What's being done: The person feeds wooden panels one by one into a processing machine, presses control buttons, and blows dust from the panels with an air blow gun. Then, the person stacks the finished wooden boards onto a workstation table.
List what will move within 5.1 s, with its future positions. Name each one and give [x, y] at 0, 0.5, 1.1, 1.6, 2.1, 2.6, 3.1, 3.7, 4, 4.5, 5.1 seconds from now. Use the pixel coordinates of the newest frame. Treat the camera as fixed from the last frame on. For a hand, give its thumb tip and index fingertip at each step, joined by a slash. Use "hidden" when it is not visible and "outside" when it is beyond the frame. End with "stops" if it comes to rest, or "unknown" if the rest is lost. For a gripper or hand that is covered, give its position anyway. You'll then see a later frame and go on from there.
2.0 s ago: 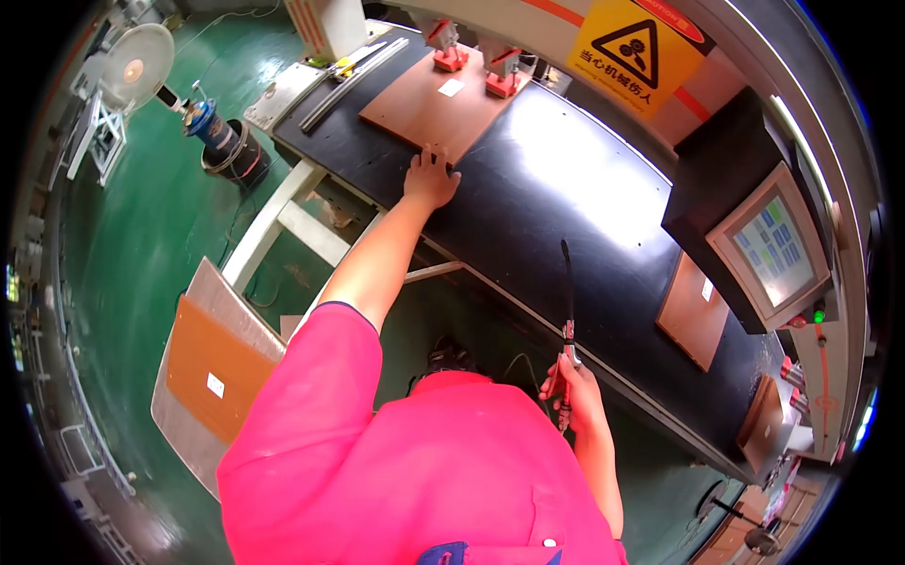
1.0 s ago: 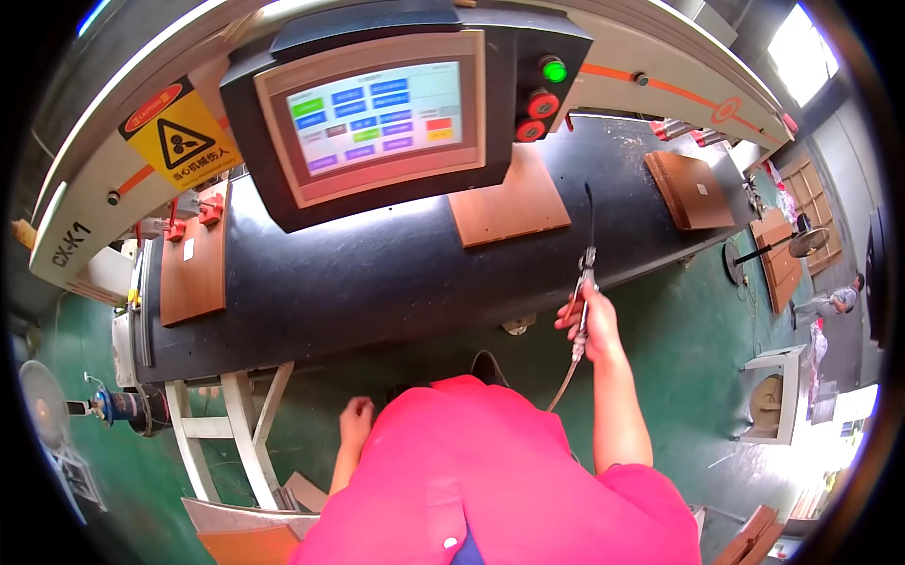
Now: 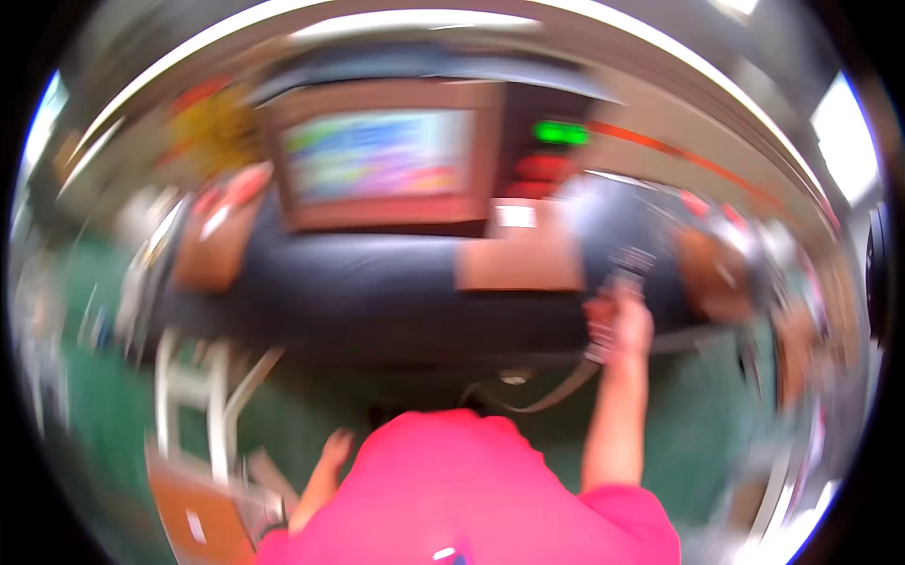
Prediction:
air blow gun: [622, 282] [624, 302] [654, 277] [650, 254] [638, 260] [604, 281] [319, 385] [279, 361] [315, 391] [342, 449] [420, 472]
brown wooden panel with label: [218, 236] [218, 236] [218, 236] [218, 236] [218, 236] [218, 236] [185, 265] [205, 320] [220, 336] [209, 348] [236, 363]
left hand: [354, 437]/[353, 441] [414, 380]/[410, 387] [379, 397]/[379, 402] [349, 452]/[353, 453] [354, 446]/[354, 450] [292, 392]/[296, 389] [216, 301]/[201, 289] [255, 383]/[237, 364] [242, 400]/[248, 403] [227, 387]/[229, 378] [241, 418]/[238, 404]
right hand: [623, 280]/[601, 295] [624, 306]/[601, 323] [657, 280]/[633, 300] [655, 249]/[637, 267] [645, 247]/[628, 262] [618, 270]/[593, 273] [312, 384]/[325, 406] [275, 360]/[287, 383] [308, 388]/[320, 410] [340, 453]/[350, 470] [418, 477]/[426, 492]

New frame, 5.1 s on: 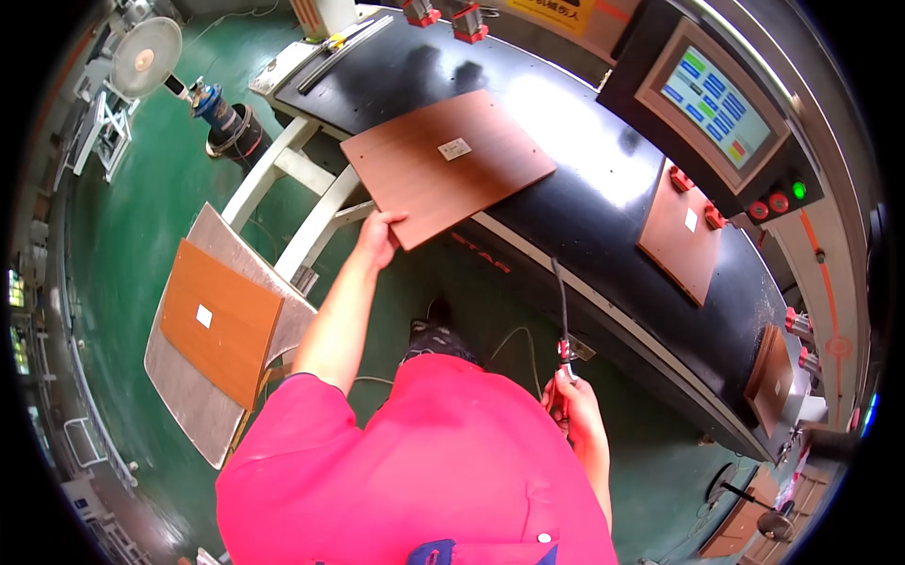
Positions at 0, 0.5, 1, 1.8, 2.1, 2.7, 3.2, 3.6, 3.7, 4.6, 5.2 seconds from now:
air blow gun: [564, 367] [556, 314] [524, 226] [503, 215] [508, 220] [499, 204] [506, 215] [502, 198] [498, 195] [512, 228] [541, 253]
brown wooden panel with label: [445, 161] [444, 123] [430, 100] [416, 70] [415, 60] [413, 58] [416, 56] stops
left hand: [405, 211]/[405, 199] [379, 115]/[361, 108] [468, 137]/[451, 101] [411, 117]/[415, 84] [393, 101]/[406, 73] [396, 105]/[398, 78] [401, 102]/[402, 76] [405, 103]/[406, 78] [405, 102]/[406, 76] [400, 100]/[410, 69] [409, 90]/[416, 76]
right hand: [560, 371]/[551, 390] [553, 316]/[543, 334] [516, 225]/[513, 249] [498, 215]/[493, 236] [504, 219]/[497, 240] [494, 203]/[490, 223] [501, 214]/[496, 235] [496, 197]/[490, 218] [494, 193]/[488, 214] [505, 226]/[501, 247] [533, 249]/[525, 270]

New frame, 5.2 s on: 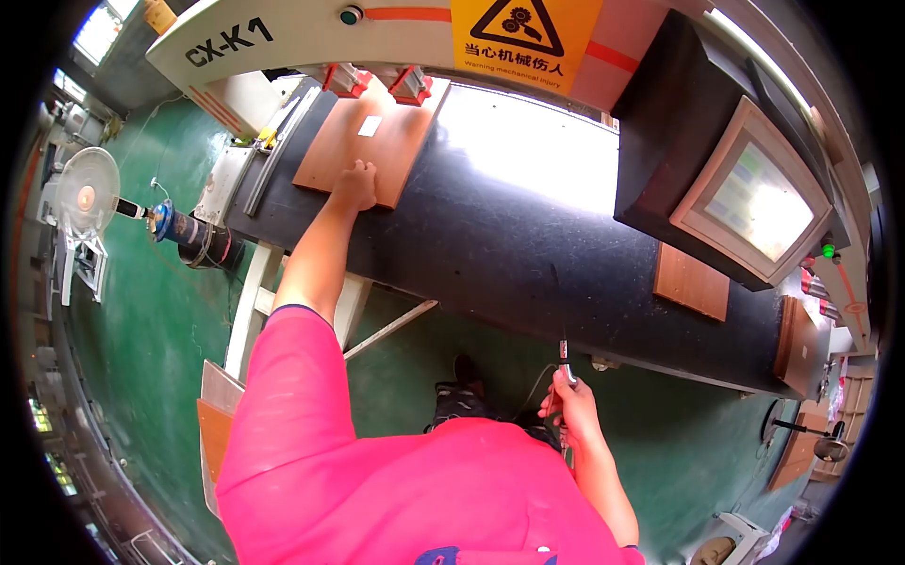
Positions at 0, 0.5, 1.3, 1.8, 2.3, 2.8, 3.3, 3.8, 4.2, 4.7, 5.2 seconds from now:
air blow gun: [566, 370] [547, 380] [595, 395] [580, 384] [528, 355] [628, 376] [699, 421] [723, 429] [722, 432] [748, 436] [743, 488]
brown wooden panel with label: [692, 281] [692, 281] [692, 281] [692, 281] [692, 281] [692, 281] [710, 265] [716, 311] [691, 327] [696, 366] [725, 393]
left hand: [366, 189]/[368, 166] [371, 190]/[366, 166] [383, 65]/[349, 21] [348, 87]/[337, 38] [390, 222]/[370, 198] [498, 248]/[492, 223] [685, 304]/[688, 277] [691, 381]/[695, 356] [676, 381]/[667, 370] [656, 430]/[653, 408] [673, 433]/[678, 418]
right hand: [557, 371]/[553, 390] [540, 386]/[538, 399] [592, 401]/[584, 413] [576, 389]/[572, 402] [520, 359]/[525, 377] [625, 377]/[613, 393] [699, 422]/[688, 433] [722, 427]/[714, 437] [721, 433]/[716, 441] [746, 443]/[735, 447] [728, 488]/[729, 482]

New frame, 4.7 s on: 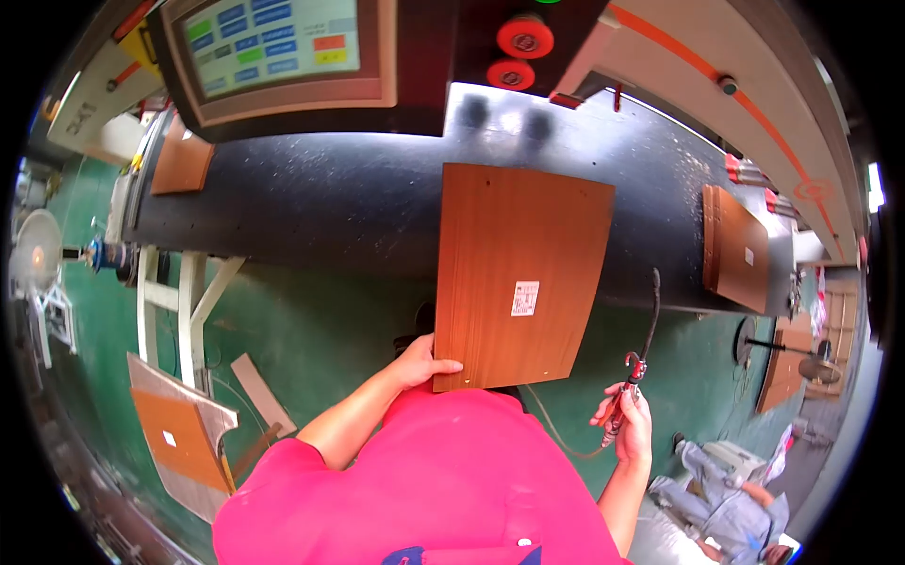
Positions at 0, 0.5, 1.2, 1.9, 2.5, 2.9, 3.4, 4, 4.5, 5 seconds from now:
air blow gun: [632, 377] [649, 451] [718, 399] [731, 318] [728, 320] [626, 343] [431, 387] [370, 389] [412, 379] [237, 377]
brown wooden panel with label: [519, 278] [589, 320] [752, 337] [777, 281] [745, 271] stops
brown wooden panel with label: [177, 439] [177, 439] [177, 439] [177, 439] [177, 439] [177, 439] [181, 427] [228, 450] [235, 418] [232, 449]
left hand: [461, 366]/[464, 338] [481, 371]/[496, 350] [697, 309]/[689, 296] [707, 235]/[694, 224] [710, 272]/[700, 260] [426, 371]/[430, 372] [206, 464]/[224, 455] [263, 491]/[258, 483] [286, 526]/[268, 506] outside
right hand: [627, 388]/[612, 392] [620, 452]/[623, 442] [707, 395]/[708, 381] [734, 303]/[731, 305] [733, 306]/[726, 306] [618, 350]/[612, 353] [425, 397]/[429, 397] [371, 400]/[378, 400] [403, 401]/[405, 389] [218, 392]/[211, 360]

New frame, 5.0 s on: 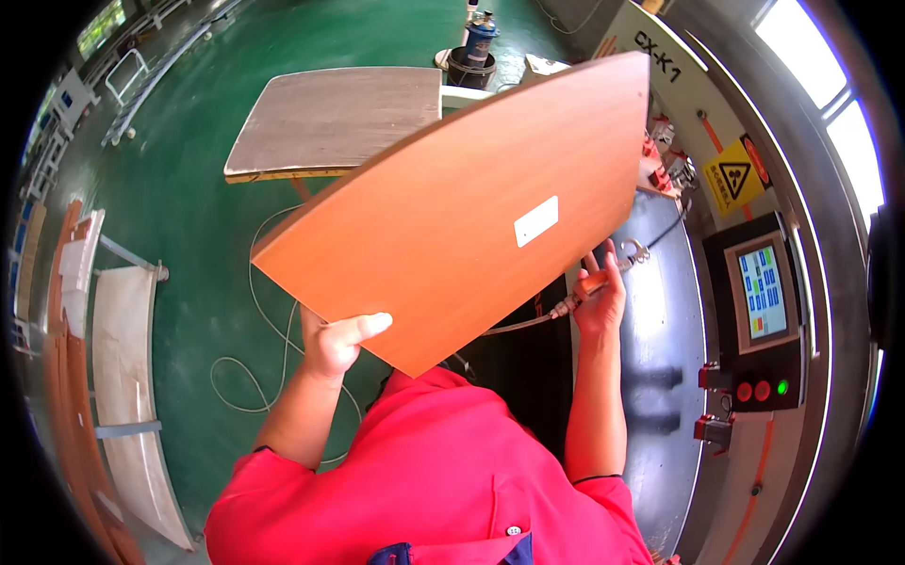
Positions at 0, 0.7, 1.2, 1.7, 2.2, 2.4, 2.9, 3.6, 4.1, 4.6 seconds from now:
air blow gun: [611, 271] [688, 407] [643, 340] [597, 282] [606, 440] [597, 477] [600, 498] [609, 508] [624, 515] [644, 520]
brown wooden panel with label: [467, 219] [516, 309] [523, 295] [541, 207] [593, 350] [597, 396] [598, 425] [636, 434] [656, 429] [668, 421]
left hand: [376, 317]/[368, 279] [407, 350]/[396, 335] [441, 343]/[421, 338] [366, 253]/[363, 205] [484, 312]/[495, 304] [514, 356]/[519, 350] [523, 408]/[519, 405] [585, 444]/[559, 449] [609, 458]/[638, 434] [633, 452]/[657, 427]
right hand: [611, 256]/[605, 241] [590, 247]/[567, 244] [583, 228]/[564, 230] [598, 265]/[588, 273] [600, 421]/[596, 425] [596, 462]/[591, 465] [595, 485]/[591, 488] [607, 507]/[596, 510] [626, 512]/[615, 513] [648, 518]/[638, 515]

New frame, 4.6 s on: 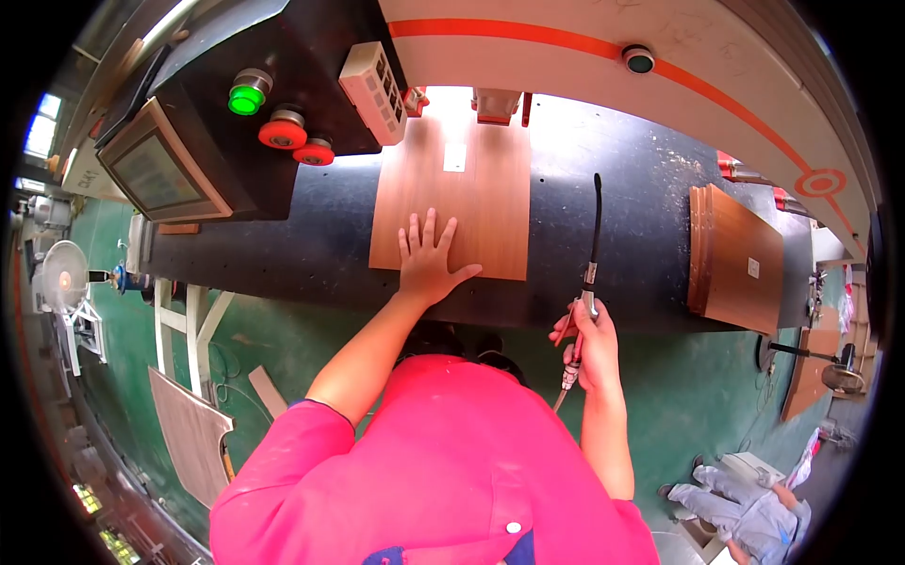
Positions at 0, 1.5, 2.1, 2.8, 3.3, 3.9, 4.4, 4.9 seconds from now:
air blow gun: [587, 302] [591, 359] [435, 378] [216, 295] [226, 320] [225, 322] [263, 341] [393, 450]
brown wooden panel with label: [178, 227] [178, 227] [178, 227] [165, 217] [186, 260] [182, 277] [189, 288] [256, 329]
left hand: [477, 269]/[451, 220] [478, 266]/[448, 218] [281, 316]/[275, 308] [195, 251]/[184, 239] [209, 320]/[217, 328] [196, 303]/[208, 298] [207, 339]/[213, 326] [253, 386]/[263, 363]
right hand: [584, 299]/[572, 308] [595, 369]/[577, 376] [431, 384]/[431, 385] [210, 295]/[220, 303] [223, 323]/[231, 330] [222, 323]/[232, 330] [259, 345]/[267, 351] [389, 453]/[388, 455]

